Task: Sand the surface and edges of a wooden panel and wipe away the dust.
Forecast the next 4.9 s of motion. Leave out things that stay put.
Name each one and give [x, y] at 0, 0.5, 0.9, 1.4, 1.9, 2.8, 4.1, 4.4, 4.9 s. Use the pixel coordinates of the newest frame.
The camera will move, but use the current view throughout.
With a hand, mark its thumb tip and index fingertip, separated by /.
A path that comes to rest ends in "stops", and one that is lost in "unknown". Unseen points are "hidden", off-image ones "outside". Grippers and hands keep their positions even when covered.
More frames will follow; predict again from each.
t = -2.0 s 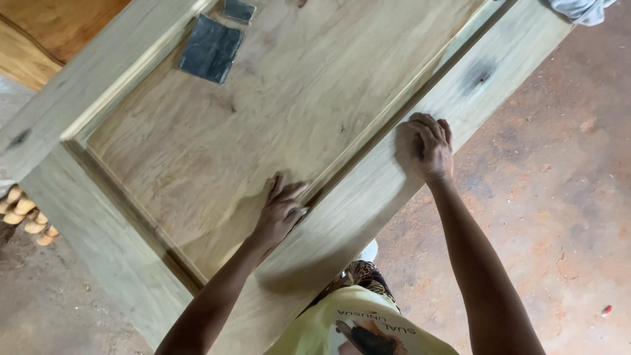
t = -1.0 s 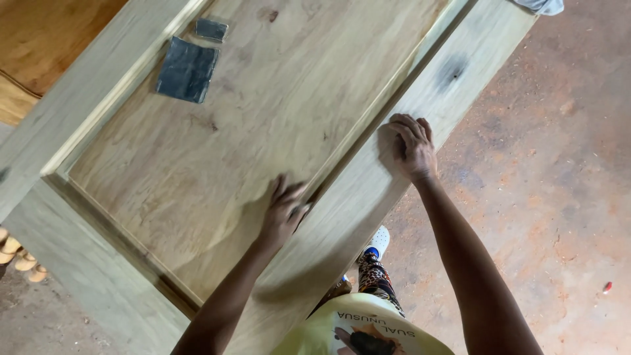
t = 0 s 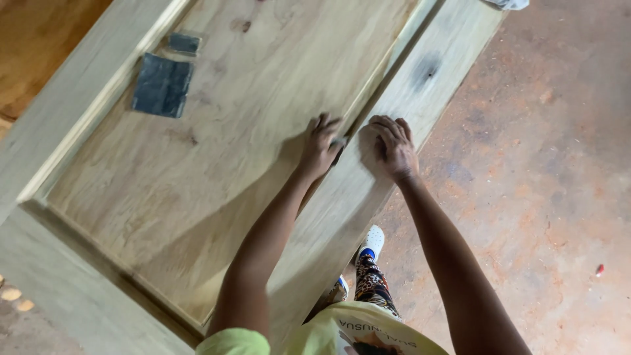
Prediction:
small folded sandpaper piece: [338, 142] [308, 186] [306, 189] [288, 185] [297, 202] [362, 117] [282, 233] [244, 291] [285, 237]
left hand: [344, 140]/[342, 127] [314, 187]/[301, 164] [320, 207]/[305, 191] [290, 184]/[292, 181] [296, 211]/[303, 195] [360, 126]/[367, 113] [282, 246]/[282, 232] [247, 305]/[250, 289] [284, 249]/[289, 237]
right hand: [375, 137]/[370, 123] [364, 134]/[359, 121] [364, 134]/[357, 121] [363, 134]/[357, 119] [363, 133]/[357, 120] [383, 141]/[380, 113] [296, 213]/[283, 203] [333, 158]/[321, 146] [345, 150]/[327, 146]

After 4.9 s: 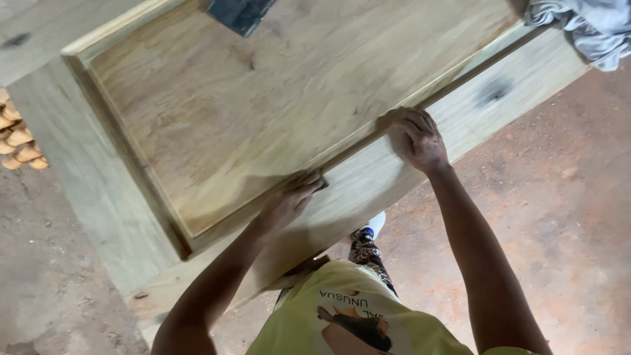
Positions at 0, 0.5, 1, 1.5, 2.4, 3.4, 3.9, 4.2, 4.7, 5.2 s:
small folded sandpaper piece: [317, 180] [423, 117] [335, 171] [472, 78] [298, 232] outside [251, 349] [271, 316] [274, 320] [193, 341]
gray cloth rag: [587, 22] [587, 22] [587, 22] [587, 22] [539, 32] outside [249, 182] [495, 48] [279, 186] [260, 217]
left hand: [311, 191]/[322, 182] [417, 126]/[424, 121] [333, 183]/[342, 172] [469, 91]/[477, 80] [314, 244]/[305, 229] outside [257, 354]/[246, 346] [275, 318]/[266, 309] [282, 328]/[271, 320] [205, 346]/[190, 341]
right hand: [404, 132]/[391, 120] [443, 105]/[443, 93] [459, 106]/[455, 87] [494, 89]/[500, 69] [522, 43]/[553, 25] outside [261, 187]/[243, 181] [456, 49]/[473, 27] [258, 208]/[245, 196] [259, 224]/[245, 227]

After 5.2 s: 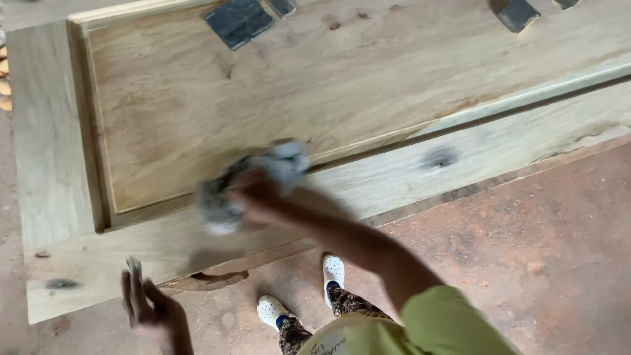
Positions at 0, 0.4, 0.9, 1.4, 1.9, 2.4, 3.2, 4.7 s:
small folded sandpaper piece: [134, 269] [94, 237] [103, 233] [102, 234] [98, 233] [94, 235] [87, 238] [30, 244]
gray cloth rag: [251, 184] [391, 117] [321, 178] stops
left hand: [142, 280]/[131, 268] [106, 244]/[97, 233] [113, 241]/[100, 230] [119, 243]/[101, 232] [120, 241]/[97, 231] [118, 244]/[92, 230] [100, 251]/[86, 237] [45, 261]/[50, 235]
right hand: [248, 195]/[234, 192] [407, 136]/[404, 113] [247, 178]/[226, 143] [171, 196]/[154, 159] [267, 174]/[250, 138] [194, 186]/[178, 147] [239, 206]/[220, 196] [135, 207]/[141, 154]

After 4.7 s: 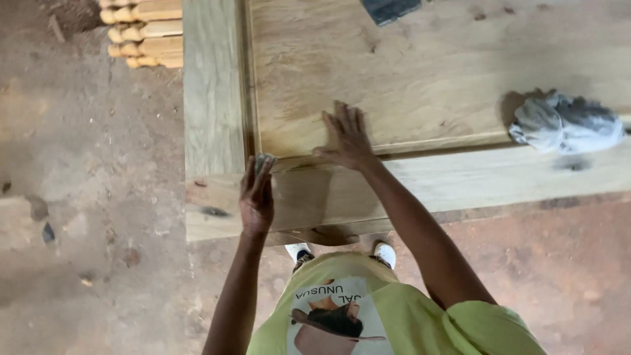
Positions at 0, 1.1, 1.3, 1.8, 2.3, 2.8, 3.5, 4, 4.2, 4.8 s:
small folded sandpaper piece: [263, 164] [358, 141] [355, 141] [354, 137] [362, 130] [386, 134] [338, 141] [416, 128] [406, 131] [301, 141]
left hand: [273, 180]/[276, 160] [348, 160]/[364, 155] [342, 158]/[361, 154] [341, 153]/[360, 149] [351, 148]/[372, 141] [376, 150]/[396, 145] [327, 153]/[349, 152] [408, 144]/[422, 140] [396, 146]/[413, 138] [306, 150]/[312, 133]
right hand: [315, 155]/[326, 111] [415, 155]/[438, 134] [416, 155]/[440, 138] [429, 156]/[453, 132] [454, 165]/[477, 140] [433, 183]/[457, 173] [431, 184]/[454, 175] [433, 186]/[458, 178] [435, 183]/[460, 175] [325, 156]/[359, 143]

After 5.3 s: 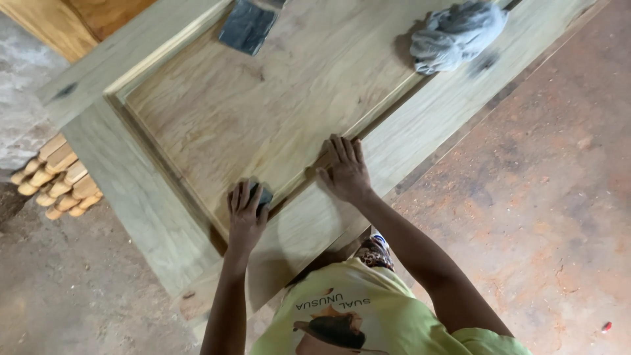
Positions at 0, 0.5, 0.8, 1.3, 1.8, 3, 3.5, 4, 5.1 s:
small folded sandpaper piece: [259, 195] [261, 192] [255, 191] [253, 188] [256, 182] [269, 183] [258, 238] outside outside
gray cloth rag: [456, 36] [456, 36] [456, 36] [456, 36] [456, 36] [456, 36] [456, 36] [367, 108] [168, 288]
left hand: [269, 205]/[261, 183] [271, 208]/[260, 185] [259, 202]/[250, 181] [256, 198]/[248, 175] [263, 191]/[252, 171] [281, 191]/[272, 176] [251, 246]/[261, 244] outside outside
right hand: [316, 172]/[328, 141] [416, 99]/[435, 78] [455, 63]/[470, 47] [449, 66]/[466, 48] [342, 171]/[333, 149] [330, 192]/[324, 176] [442, 71]/[436, 22] [368, 139]/[352, 114] [192, 302]/[180, 280]

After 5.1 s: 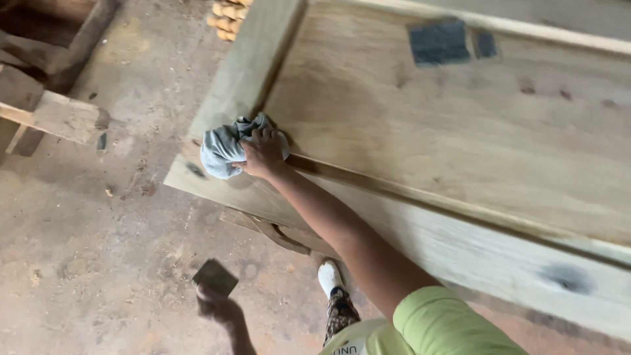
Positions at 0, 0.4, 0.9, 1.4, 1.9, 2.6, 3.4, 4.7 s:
small folded sandpaper piece: [215, 279] [278, 234] [375, 190] [413, 214] [399, 207] [398, 201] [388, 200] [488, 198]
gray cloth rag: [240, 148] [380, 191] outside [491, 219] outside outside stops
left hand: [196, 286]/[214, 287] [270, 243]/[276, 238] [377, 198]/[375, 190] [423, 225]/[415, 206] [403, 215]/[404, 202] [396, 213]/[402, 201] [387, 208]/[393, 199] [480, 220]/[494, 215]
right hand: [232, 165]/[245, 143] [383, 216]/[393, 191] outside [475, 251]/[496, 237] outside [607, 288]/outside [627, 303]/outside [552, 258]/[615, 242]

